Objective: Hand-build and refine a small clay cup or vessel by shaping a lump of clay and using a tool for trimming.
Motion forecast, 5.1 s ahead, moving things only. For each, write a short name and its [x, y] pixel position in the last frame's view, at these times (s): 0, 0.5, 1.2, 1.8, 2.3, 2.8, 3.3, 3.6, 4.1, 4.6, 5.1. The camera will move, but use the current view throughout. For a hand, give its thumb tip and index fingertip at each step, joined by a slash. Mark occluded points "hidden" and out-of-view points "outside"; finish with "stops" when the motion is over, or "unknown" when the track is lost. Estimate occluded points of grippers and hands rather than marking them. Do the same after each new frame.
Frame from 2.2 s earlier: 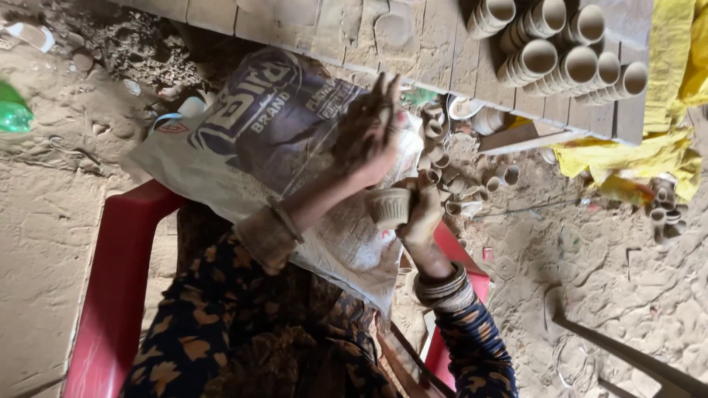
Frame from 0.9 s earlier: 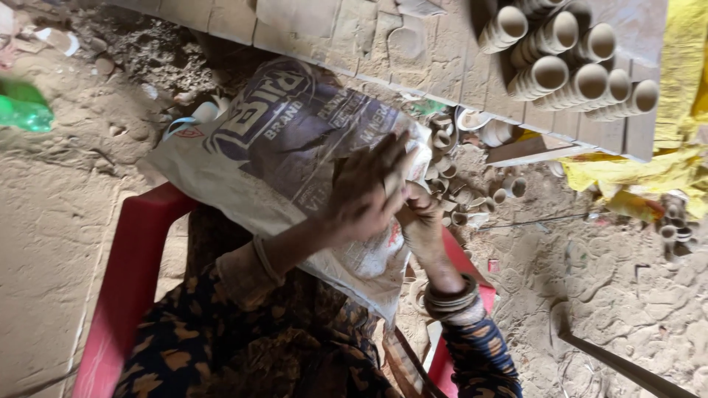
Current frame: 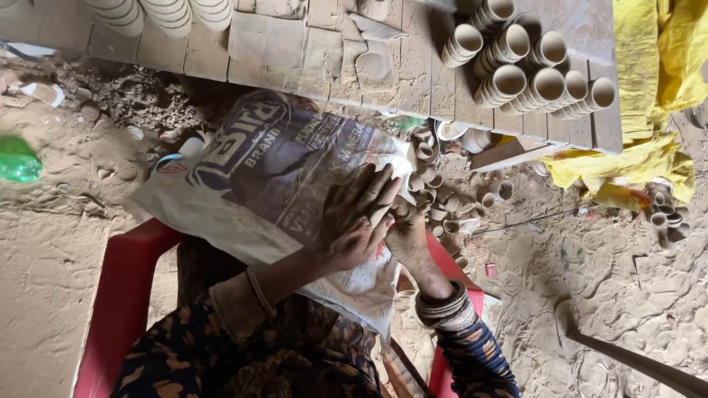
small ribbed clay cup: hidden [368, 198] [369, 193] [380, 197] [378, 189] [377, 180] [402, 188] [431, 199] hidden hidden hidden
piece of sandpaper: [374, 210] [343, 201] [343, 204] [361, 203] [359, 209] [341, 199] [365, 205] [330, 176] [379, 231] [375, 212] [381, 224]
left hand: [386, 199]/[381, 159] [365, 176]/[377, 162] [356, 164]/[370, 177] [372, 193]/[373, 166] [377, 201]/[375, 172] [343, 163]/[367, 163] [353, 178]/[380, 171] [314, 158]/[336, 131] [401, 224]/[418, 192] [382, 182]/[395, 166] [386, 190]/[401, 175]
right hand: [374, 214]/[373, 206] [374, 218]/[369, 210] [378, 218]/[376, 207] [380, 210]/[381, 206] [378, 214]/[375, 201] [397, 192]/[396, 166] [428, 176]/[392, 172] [453, 181]/[406, 202] [396, 174]/[387, 191] [397, 193]/[391, 189] [396, 216]/[394, 207]

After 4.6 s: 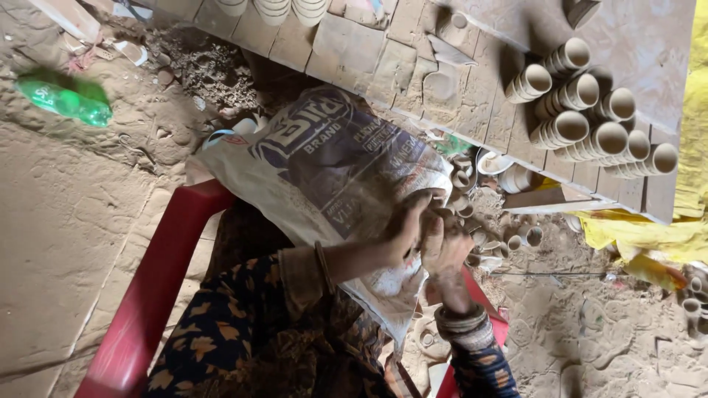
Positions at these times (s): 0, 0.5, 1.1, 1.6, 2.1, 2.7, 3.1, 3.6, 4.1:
small ribbed clay cup: hidden hidden [413, 235] [465, 192] [492, 126] [506, 120] [516, 122] [571, 79] [558, 74]
piece of sandpaper: [415, 227] [420, 239] [408, 221] [325, 113] [307, 117] [303, 108] [299, 115] [300, 116] [297, 123]
left hand: [429, 200]/[443, 188] [433, 208]/[449, 197] [450, 192]/[465, 199] [324, 74]/[349, 76] [298, 77]/[322, 79] [294, 68]/[321, 70] [292, 75]/[319, 80] [291, 74]/[319, 79] [288, 83]/[316, 89]
right hand: [433, 214]/[427, 209] [425, 236]/[424, 227] [402, 230]/[399, 221] [447, 222]/[491, 181] [506, 149]/[470, 137] [509, 143]/[488, 127] [510, 148]/[497, 132] [557, 94]/[562, 92] [542, 89]/[541, 93]

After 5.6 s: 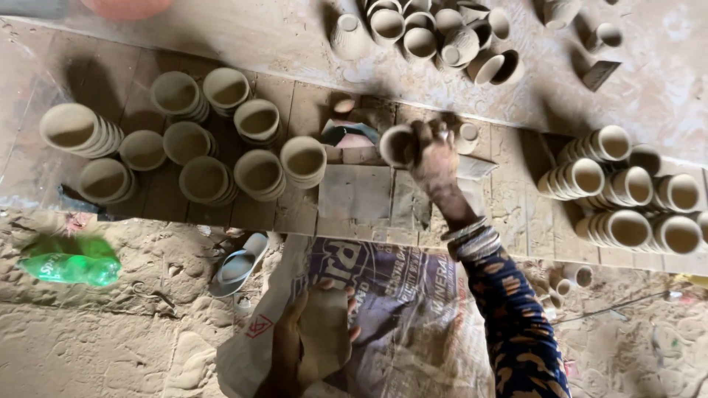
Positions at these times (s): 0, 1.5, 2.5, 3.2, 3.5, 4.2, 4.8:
piece of sandpaper: [324, 332] [324, 318] [347, 361] [344, 376] [350, 368] [368, 343] [360, 353]
small ribbed clay cup: [303, 158] [417, 318] [377, 332] [358, 348] [358, 335] [379, 358] [394, 364]
broken clay cup: [400, 146] [422, 278] stops
left hand: [305, 291]/[331, 283] [301, 290]/[328, 273] [342, 316]/[374, 296] [345, 308]/[386, 314] [338, 296]/[373, 313] [361, 337]/[383, 297] [339, 328]/[381, 294]
right hand: [403, 142]/[414, 120] [401, 322]/[396, 294] [375, 358]/[391, 319] [367, 381]/[385, 334] [381, 368]/[394, 334] [374, 374]/[396, 332] [378, 363]/[422, 346]

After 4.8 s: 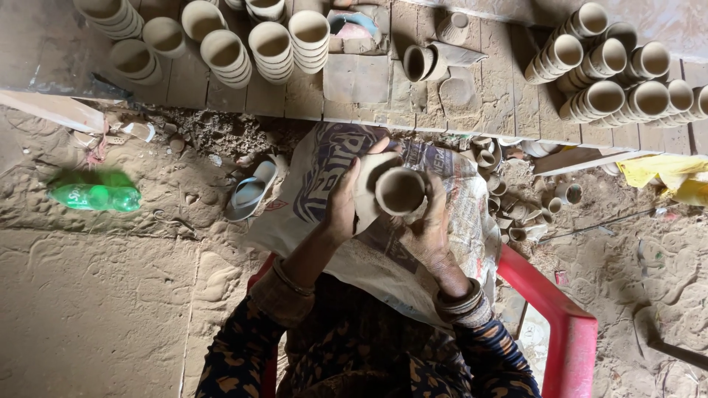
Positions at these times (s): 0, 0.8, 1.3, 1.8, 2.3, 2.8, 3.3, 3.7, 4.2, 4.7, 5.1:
piece of sandpaper: [371, 188] [375, 191] [395, 207] [389, 186] [380, 189] [404, 214] [382, 190] [381, 200] [403, 211] [390, 208] [374, 188]
small ribbed clay cup: [400, 192] [401, 189] [412, 198] [406, 211] [410, 190] [405, 200] [400, 208] [425, 192] [422, 204] [413, 208] [407, 201]
left hand: [352, 159]/[387, 142] [364, 173]/[392, 145] [391, 203]/[396, 159] [395, 183]/[404, 146] [363, 176]/[398, 149] [408, 200]/[408, 172] [386, 171]/[399, 148] [392, 187]/[397, 167] [408, 209]/[413, 185] [398, 198]/[407, 172] [360, 173]/[375, 148]
right hand: [386, 207]/[424, 175] [407, 211]/[403, 200] [406, 212]/[409, 211] [402, 224]/[408, 232] [409, 214]/[418, 195] [442, 209]/[427, 213] [423, 223]/[419, 222] [434, 213]/[432, 202] [422, 222]/[419, 228] [415, 223]/[415, 223] [421, 218]/[421, 209]

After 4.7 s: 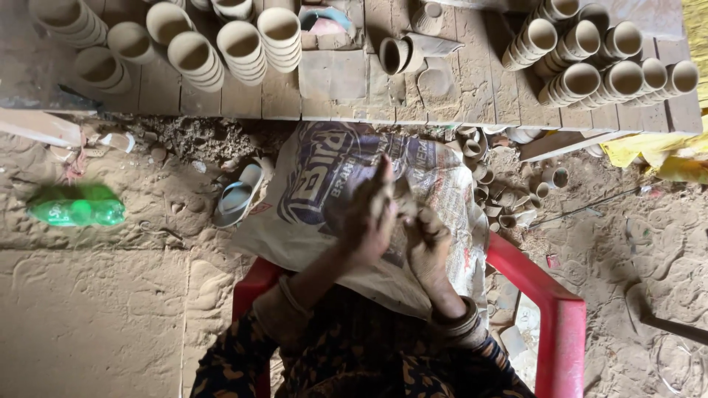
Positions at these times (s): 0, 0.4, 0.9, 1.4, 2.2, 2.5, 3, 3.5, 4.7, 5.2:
piece of sandpaper: [379, 203] [363, 184] [325, 177] [355, 179] [368, 190] [365, 188] [372, 194] [384, 210] [391, 215] [385, 211]
small ribbed clay cup: [404, 202] [397, 196] [413, 191] [404, 199] [401, 185] [394, 197] [401, 195] [407, 209] hidden [406, 215]
left hand: [387, 193]/[395, 167] [348, 170]/[362, 143] [337, 165]/[338, 129] [343, 173]/[350, 146] [362, 197]/[372, 166] [354, 194]/[376, 162] [371, 207]/[382, 165] [382, 197]/[384, 167] [400, 214]/[404, 194] [392, 204]/[398, 177]
right hand: [406, 218]/[406, 218] [412, 212]/[410, 203] [421, 213]/[419, 204] [434, 201]/[421, 182] [418, 196]/[407, 171] [410, 211]/[403, 185] [401, 219]/[406, 203] [391, 217]/[393, 213] [407, 219]/[406, 200] [401, 231]/[401, 216]

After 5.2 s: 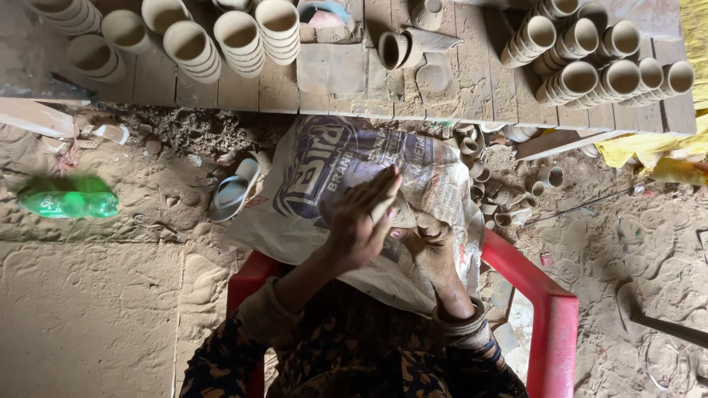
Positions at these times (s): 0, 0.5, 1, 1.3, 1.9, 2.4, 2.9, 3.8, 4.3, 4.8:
piece of sandpaper: [382, 210] [386, 216] [364, 205] [381, 219] [391, 221] [392, 223] [359, 193] [371, 205] hidden hidden
small ribbed clay cup: [403, 214] [398, 215] [392, 216] [397, 214] [407, 211] [414, 208] [381, 221] [389, 209] hidden hidden
left hand: [389, 203]/[395, 176] [407, 217]/[414, 199] [360, 187]/[380, 180] [399, 224]/[403, 197] [400, 217]/[402, 192] [397, 211]/[398, 189] [346, 171]/[371, 176] [375, 194]/[392, 174] [426, 283]/[434, 287] [462, 342]/[484, 325]
right hand: [397, 230]/[397, 215] [407, 217]/[408, 198] [399, 235]/[399, 216] [397, 226]/[397, 209] [406, 209]/[409, 191] [405, 206]/[404, 192] [394, 241]/[391, 221] [390, 216]/[381, 195] [400, 230]/[401, 214] [417, 217]/[413, 202]

